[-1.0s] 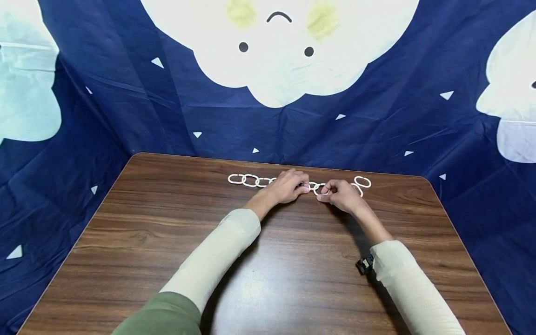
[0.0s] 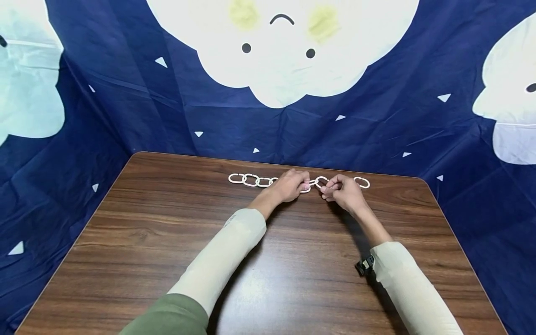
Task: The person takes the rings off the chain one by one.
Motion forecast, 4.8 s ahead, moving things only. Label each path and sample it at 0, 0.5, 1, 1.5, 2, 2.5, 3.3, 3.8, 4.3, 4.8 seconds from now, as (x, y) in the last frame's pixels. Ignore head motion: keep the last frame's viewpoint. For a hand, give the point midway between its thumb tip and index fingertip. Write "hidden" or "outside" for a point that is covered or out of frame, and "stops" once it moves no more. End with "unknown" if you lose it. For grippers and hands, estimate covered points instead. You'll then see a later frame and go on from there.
white plastic ring: (322, 183) (320, 182) (317, 183) (315, 184) (317, 183) (328, 186) (341, 194) stops
right hand: (318, 189) (318, 180) (312, 177) (308, 173) (309, 172) (323, 176) (339, 189) (341, 189) (342, 188) (331, 189)

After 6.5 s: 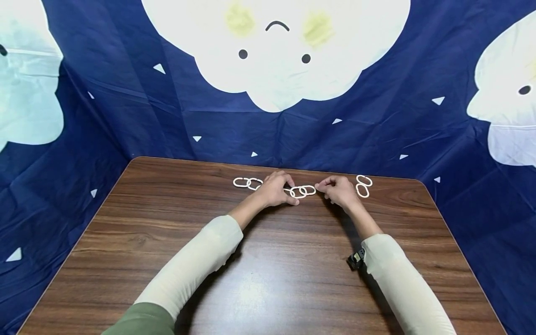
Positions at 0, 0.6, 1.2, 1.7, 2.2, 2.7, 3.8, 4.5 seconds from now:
white plastic ring: (308, 190) (309, 190) (310, 190) (311, 189) (310, 186) (304, 182) (301, 182) (299, 180)
right hand: (311, 188) (306, 187) (309, 188) (310, 187) (308, 188) (302, 184) (298, 183) (296, 181)

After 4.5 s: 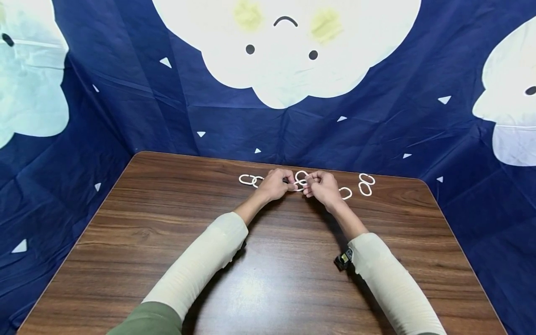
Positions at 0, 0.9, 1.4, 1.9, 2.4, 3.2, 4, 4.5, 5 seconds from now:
white plastic ring: (302, 178) (304, 174) (318, 184) (321, 191) stops
right hand: (299, 178) (301, 178) (316, 186) (319, 193) (321, 193) (327, 191) (328, 190) (322, 192) (304, 197)

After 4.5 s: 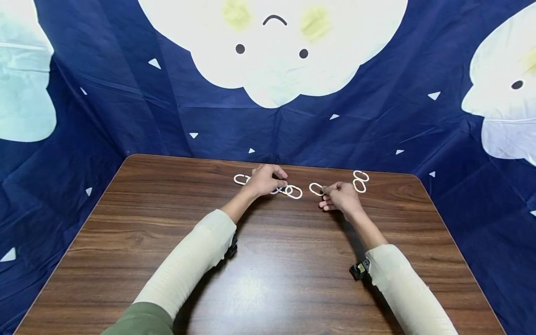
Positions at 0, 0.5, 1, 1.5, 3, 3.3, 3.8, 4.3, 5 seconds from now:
white plastic ring chain: (255, 182) (256, 183) (256, 183) (257, 183) (265, 193) (268, 199) (274, 203) stops
right hand: (317, 190) (299, 196) (294, 197) (298, 196) (299, 188) (299, 186) (294, 184) (286, 186) (282, 190)

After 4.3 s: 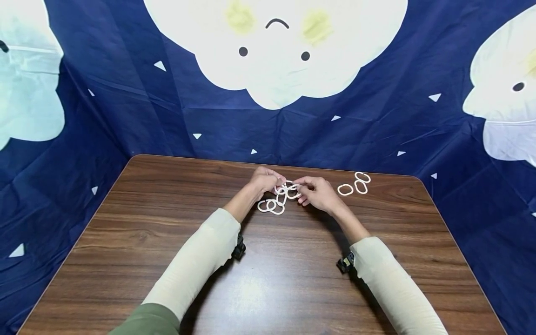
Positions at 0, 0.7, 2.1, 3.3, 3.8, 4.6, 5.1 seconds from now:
white plastic ring: (294, 192) (291, 196) (326, 203) (332, 202) stops
white plastic ring: (289, 185) (288, 184) (295, 192) stops
right hand: (288, 187) (284, 191) (325, 201) (318, 190) (294, 192) stops

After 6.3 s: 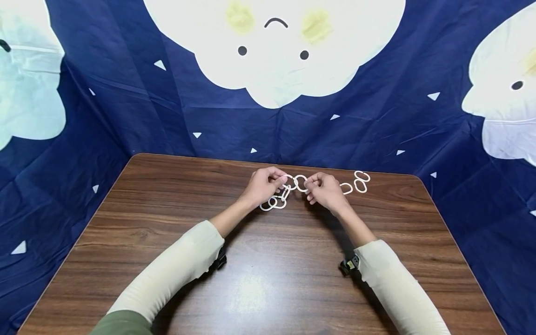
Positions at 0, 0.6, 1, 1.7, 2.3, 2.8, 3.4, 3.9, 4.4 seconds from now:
white plastic ring: (301, 183) (298, 180) (300, 176) (308, 179) (323, 177) stops
right hand: (299, 184) (297, 180) (298, 178) (306, 180) (319, 178) stops

